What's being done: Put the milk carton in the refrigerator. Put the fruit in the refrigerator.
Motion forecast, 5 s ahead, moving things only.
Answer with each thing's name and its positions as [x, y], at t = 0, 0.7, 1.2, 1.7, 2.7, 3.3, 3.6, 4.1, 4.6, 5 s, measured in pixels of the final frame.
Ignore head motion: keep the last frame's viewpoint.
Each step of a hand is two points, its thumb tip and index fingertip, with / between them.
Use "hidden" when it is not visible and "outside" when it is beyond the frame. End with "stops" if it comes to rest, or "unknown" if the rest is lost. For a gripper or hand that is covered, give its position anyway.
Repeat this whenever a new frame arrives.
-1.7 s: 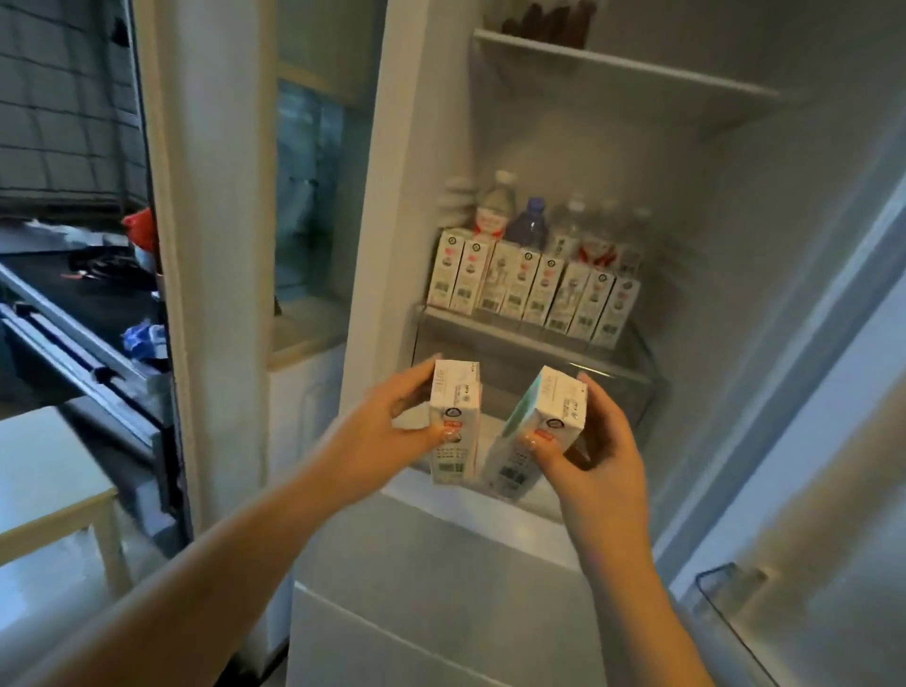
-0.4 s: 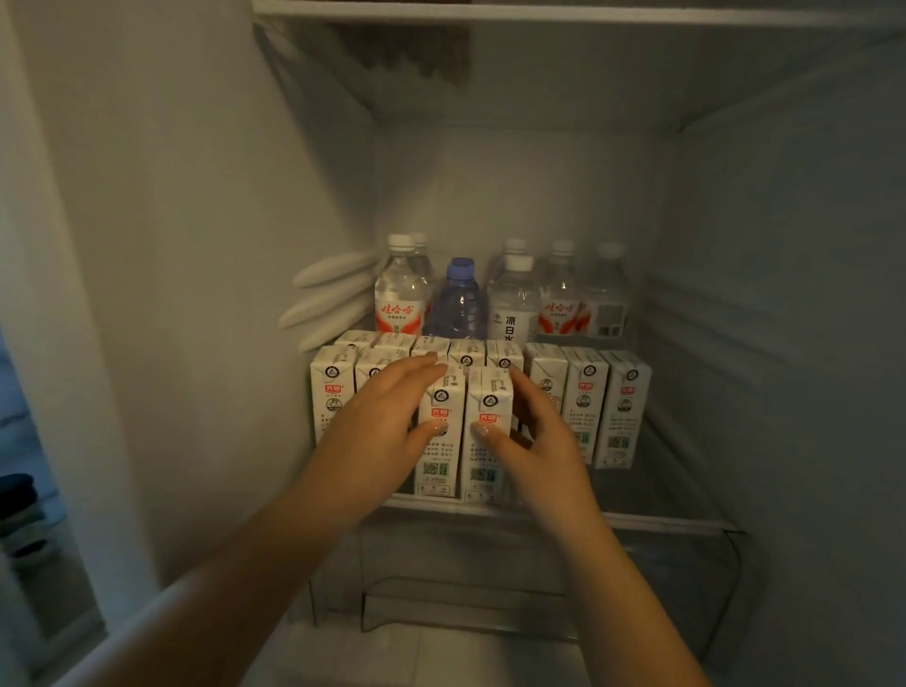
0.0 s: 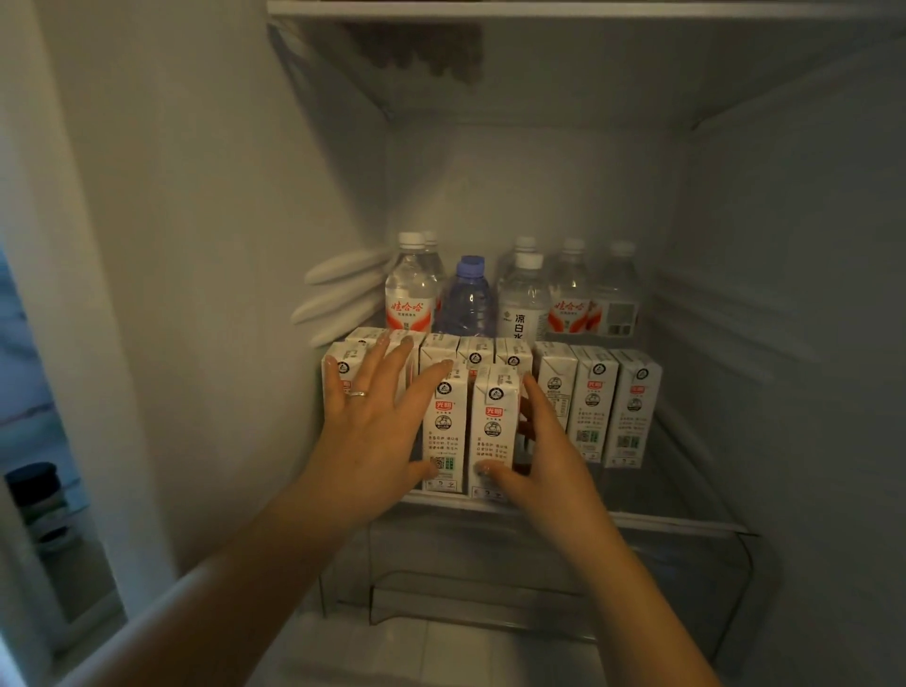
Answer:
white milk carton: [444, 429] [426, 412] [425, 416] [403, 422] hidden hidden hidden hidden hidden hidden
white milk carton: [493, 432] [468, 414] [467, 417] [446, 428] hidden hidden hidden hidden hidden hidden
left hand: [442, 457]/[443, 349] [406, 469]/[412, 354] [411, 466]/[410, 357] [392, 647]/[399, 524] unknown
right hand: [477, 468]/[512, 370] [450, 449]/[481, 374] [443, 458]/[478, 371] [495, 602]/[513, 491] unknown

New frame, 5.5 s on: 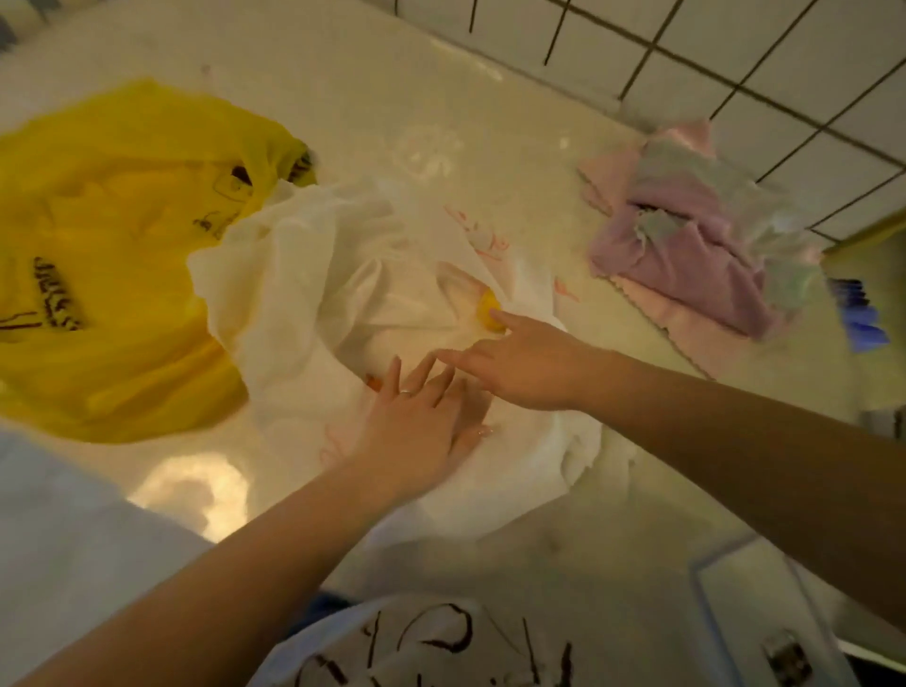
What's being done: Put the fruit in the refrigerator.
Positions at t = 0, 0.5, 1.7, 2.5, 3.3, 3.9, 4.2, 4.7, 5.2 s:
small yellow pear: hidden [536, 413] hidden [530, 434] [128, 432] hidden hidden hidden hidden
small yellow pear: [511, 362] [511, 362] [516, 358] [523, 360] [312, 315] hidden hidden hidden hidden
white plastic bag with red print: [396, 347] [447, 361] [464, 380] [464, 380] [464, 380] hidden hidden hidden hidden
left hand: [486, 422]/[473, 360] [597, 492]/[578, 417] [547, 416]/[526, 378] [544, 439]/[532, 402] [163, 453]/[78, 372] unknown
right hand: [472, 367]/[435, 344] [576, 427]/[525, 365] [528, 377]/[500, 343] [534, 384]/[511, 351] [315, 362]/[282, 275] unknown

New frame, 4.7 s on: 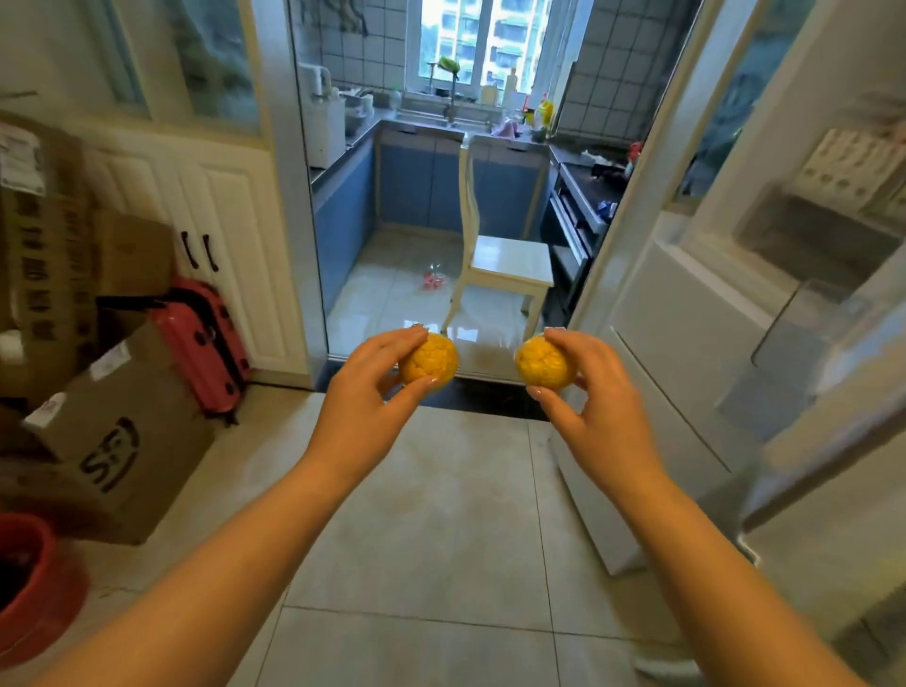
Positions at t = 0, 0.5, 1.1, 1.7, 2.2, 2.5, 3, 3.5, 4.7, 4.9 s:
small yellow pear: [430, 360] [536, 215] [733, 197] [857, 242] [847, 299] [827, 324] [822, 317] hidden hidden hidden
small yellow pear: [545, 363] [599, 236] [770, 183] [832, 224] [828, 279] [816, 298] [817, 299] [800, 266] hidden hidden
left hand: [432, 378]/[428, 327] [535, 230]/[542, 194] [726, 207]/[747, 182] [832, 251]/[888, 233] [824, 298]/[859, 299] [808, 318]/[829, 327] [823, 313]/[836, 325] [811, 253]/[848, 268] [445, 588]/[472, 661] outside
right hand: [531, 389]/[544, 331] [580, 244]/[599, 210] [745, 203]/[784, 170] [820, 280]/[854, 239] [833, 317]/[851, 319] [827, 326]/[833, 342] [819, 348]/[841, 325] [805, 319]/[851, 294] [383, 615]/outside outside

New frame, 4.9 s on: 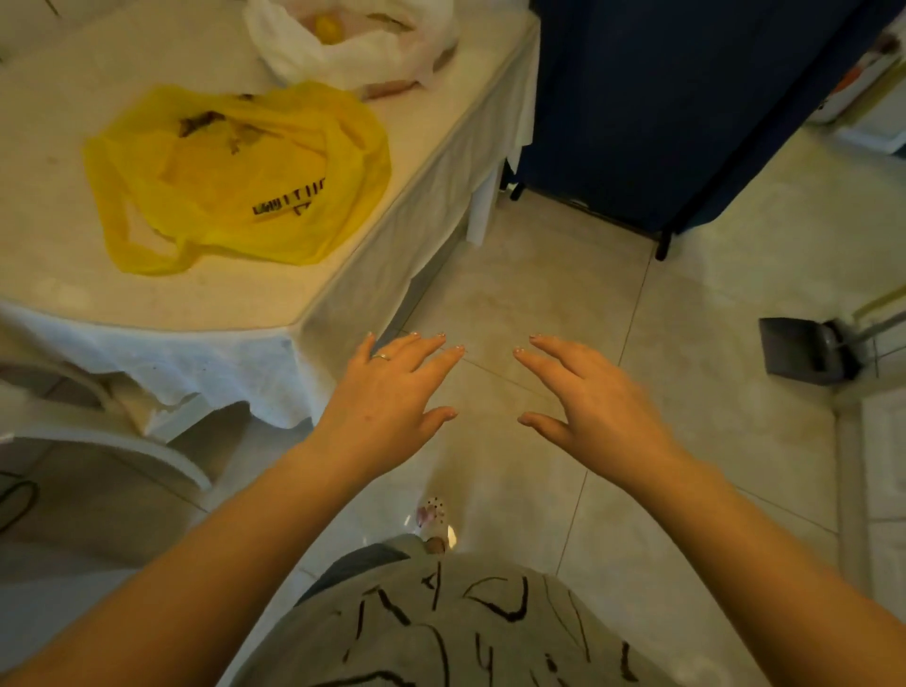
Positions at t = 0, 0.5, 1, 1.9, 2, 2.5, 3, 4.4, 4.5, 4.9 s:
small yellow pear: hidden hidden hidden hidden hidden hidden outside [378, 9] [378, 10] outside
white plastic bag with red print: [354, 40] [354, 40] [354, 40] [354, 40] [354, 40] [361, 35] [368, 1] outside stops
left hand: [454, 411]/[455, 342] [488, 167]/[474, 114] [491, 48]/[465, 10] outside outside outside outside unknown
right hand: [520, 420]/[520, 349] [552, 175]/[550, 130] [543, 41]/[527, 4] outside outside [401, 9]/[381, 26] outside [384, 7]/[362, 16] [385, 7]/[363, 17] outside/[365, 1]

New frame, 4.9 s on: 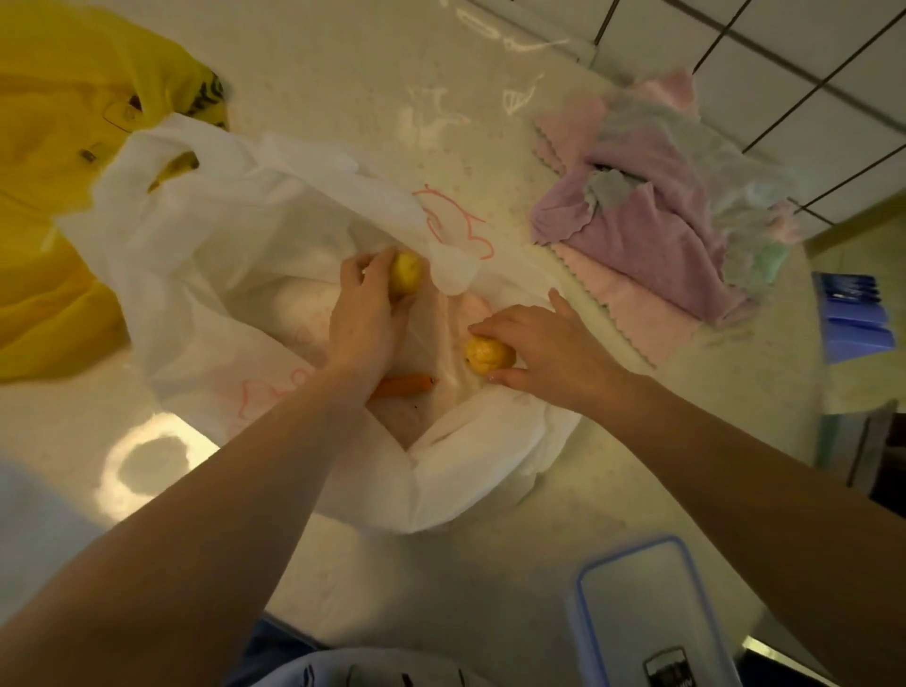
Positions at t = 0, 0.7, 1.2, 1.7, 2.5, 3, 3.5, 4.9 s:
small yellow pear: [402, 273] outside outside hidden hidden hidden hidden outside
small yellow pear: [488, 353] [106, 337] outside hidden hidden hidden hidden outside
left hand: [410, 288]/[393, 243] outside unknown
right hand: [486, 370]/[467, 320] [90, 396]/[63, 274] unknown

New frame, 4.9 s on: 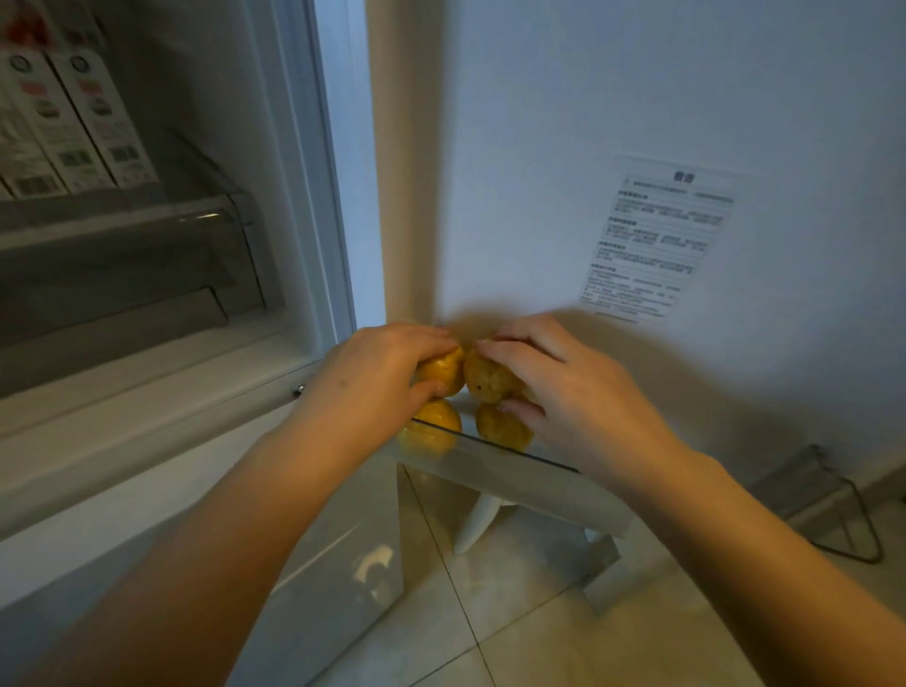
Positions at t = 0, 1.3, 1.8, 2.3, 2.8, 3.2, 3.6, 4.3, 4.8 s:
left hand: [449, 381]/[468, 327] [563, 485]/[563, 424] outside outside outside outside outside outside outside/[870, 305]
right hand: [503, 408]/[477, 342] [629, 507]/[635, 422] outside outside outside outside outside outside [886, 292]/[868, 300]

